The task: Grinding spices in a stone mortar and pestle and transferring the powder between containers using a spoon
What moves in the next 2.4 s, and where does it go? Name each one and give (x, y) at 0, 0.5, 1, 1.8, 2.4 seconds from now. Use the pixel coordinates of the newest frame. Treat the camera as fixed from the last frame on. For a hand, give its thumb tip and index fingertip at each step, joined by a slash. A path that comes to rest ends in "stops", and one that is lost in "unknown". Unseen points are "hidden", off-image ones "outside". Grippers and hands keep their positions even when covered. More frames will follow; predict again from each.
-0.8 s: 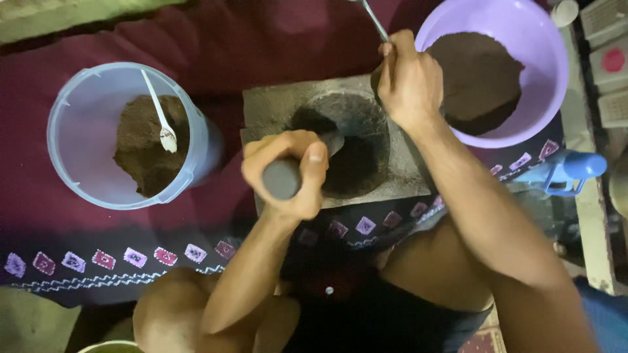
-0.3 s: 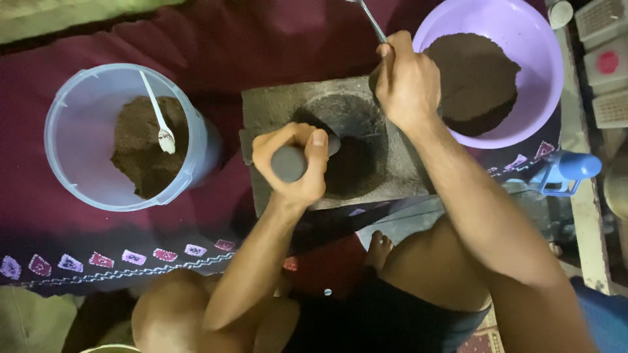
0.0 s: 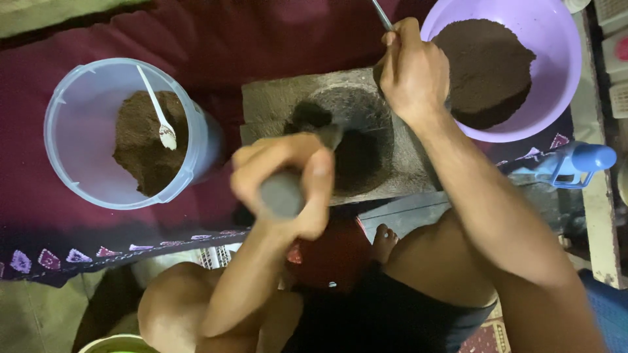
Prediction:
gray stone pestle: (292, 179) (277, 184) (284, 176) (314, 163) (310, 170)
left hand: (323, 152)/(316, 172) (306, 152)/(287, 188) (314, 147)/(316, 161) (344, 138)/(342, 152) (338, 145)/(336, 159)

